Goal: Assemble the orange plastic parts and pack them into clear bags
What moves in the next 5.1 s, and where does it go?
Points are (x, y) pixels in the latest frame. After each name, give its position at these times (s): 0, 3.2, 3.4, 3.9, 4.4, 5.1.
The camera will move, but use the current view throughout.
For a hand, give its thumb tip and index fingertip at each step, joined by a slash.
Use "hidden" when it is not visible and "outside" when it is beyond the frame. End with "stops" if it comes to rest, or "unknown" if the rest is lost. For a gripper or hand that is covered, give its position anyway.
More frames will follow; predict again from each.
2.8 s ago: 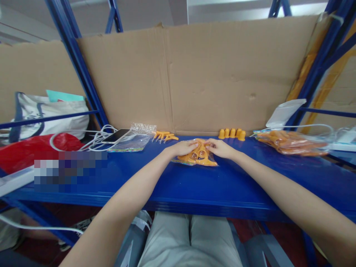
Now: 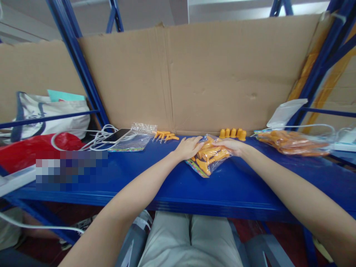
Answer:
clear bag of orange parts: (209, 156) (292, 134) stops
orange T-handle corkscrew: (172, 137) (172, 137) (172, 137) (172, 137) (172, 137) (182, 142)
left hand: (203, 143)/(203, 138) (196, 142)/(194, 139) (197, 146)/(197, 145) (172, 141)/(173, 138) (168, 137)/(169, 137) (180, 143)/(184, 140)
right hand: (211, 145)/(207, 145) (264, 121)/(268, 118) (243, 125)/(244, 122) (232, 140)/(228, 134) (229, 142)/(224, 136) (229, 142)/(225, 141)

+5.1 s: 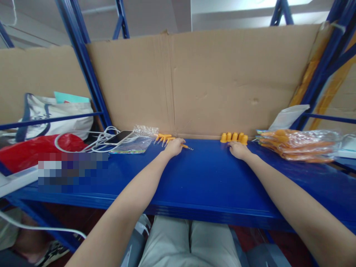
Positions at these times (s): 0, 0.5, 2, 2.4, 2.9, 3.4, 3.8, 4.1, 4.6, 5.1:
orange plastic cap: (224, 138) (224, 138) (223, 141) (216, 141) (205, 146) (203, 146) (198, 147) (203, 148) stops
left hand: (181, 146)/(185, 143) (183, 148)/(185, 146) (185, 150)/(186, 147) (184, 150)/(185, 148) (183, 151)/(185, 149) (183, 150)/(184, 149) (184, 150)/(185, 148) (187, 150)/(188, 149) (188, 147)/(189, 144) (188, 149)/(187, 138)
right hand: (231, 146)/(226, 145) (231, 147)/(227, 145) (220, 143)/(221, 141) (216, 144)/(217, 143) (208, 145)/(204, 145) (206, 145)/(201, 144) (202, 148)/(196, 146) (205, 150)/(200, 142) (206, 148)/(203, 142) (204, 149)/(203, 143)

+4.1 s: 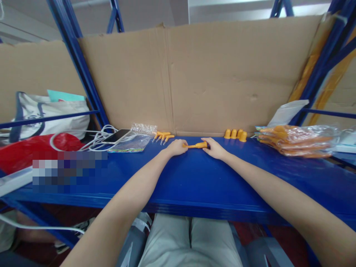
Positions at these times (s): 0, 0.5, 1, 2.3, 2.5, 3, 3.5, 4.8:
left hand: (185, 148)/(187, 147) (187, 145)/(188, 142) (186, 147)/(186, 135) (189, 145)/(191, 142) stops
right hand: (204, 147)/(199, 140) (205, 146)/(201, 140) (203, 147)/(202, 140) (205, 141)/(205, 137) (206, 136)/(207, 141) (205, 141)/(207, 143) stops

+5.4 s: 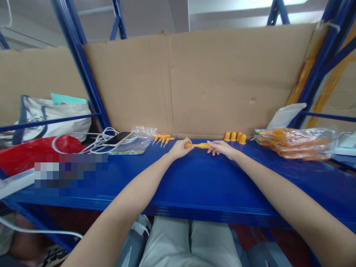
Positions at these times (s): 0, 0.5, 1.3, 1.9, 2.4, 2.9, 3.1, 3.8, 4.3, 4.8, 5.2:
left hand: (193, 147)/(191, 146) (199, 148)/(196, 147) (198, 147)/(193, 147) (198, 149)/(193, 148) (201, 148)/(194, 149) (199, 148)/(193, 148) (200, 147)/(193, 147) (200, 148)/(194, 147) (203, 148)/(194, 149) stops

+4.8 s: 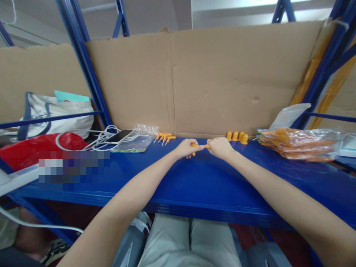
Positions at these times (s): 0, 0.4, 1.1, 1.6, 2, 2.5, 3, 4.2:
orange T-handle corkscrew: (195, 147) (197, 146) (196, 146) (197, 146) (194, 145) (210, 140) (217, 140) (216, 138)
orange plastic cap: (209, 147) (210, 147) (209, 146) (210, 146) (207, 146) (216, 144) (219, 144) (218, 143)
orange T-handle corkscrew: (171, 138) (171, 138) (171, 138) (171, 138) (171, 138) (171, 138) (171, 138) (192, 142)
orange T-handle corkscrew: (167, 136) (167, 136) (167, 136) (167, 136) (167, 136) (167, 136) (167, 136) (186, 140)
left hand: (207, 148)/(198, 148) (206, 147)/(198, 147) (207, 148)/(198, 148) (204, 147)/(198, 146) (200, 147)/(195, 145) (182, 143)/(176, 135) (178, 145)/(173, 143) (187, 145)/(187, 147)
right hand: (208, 145)/(209, 145) (209, 146)/(212, 148) (209, 145)/(210, 144) (208, 146)/(211, 147) (207, 149)/(206, 145) (212, 146)/(214, 141) (216, 145)/(219, 143) (218, 145)/(219, 139)

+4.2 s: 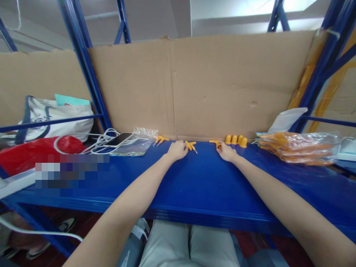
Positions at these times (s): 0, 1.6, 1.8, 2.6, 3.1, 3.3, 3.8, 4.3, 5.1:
orange T-handle corkscrew: (191, 146) (197, 151) (196, 149) (196, 150) (194, 150) (196, 150) (197, 150) (187, 151) (187, 150)
orange T-handle corkscrew: (186, 144) (175, 143) stops
orange plastic cap: (243, 142) (243, 142) (243, 142) (242, 141) (237, 133) (227, 133) (208, 137) (206, 147) (204, 149)
left hand: (187, 149)/(186, 151) (195, 154)/(201, 151) (193, 154)/(197, 149) (193, 153)/(197, 149) (188, 153)/(192, 147) (189, 152)/(194, 146) (196, 154)/(199, 154) (184, 150)/(186, 149) (184, 150)/(186, 149)
right hand: (218, 148)/(219, 142) (231, 142)/(231, 138) unknown

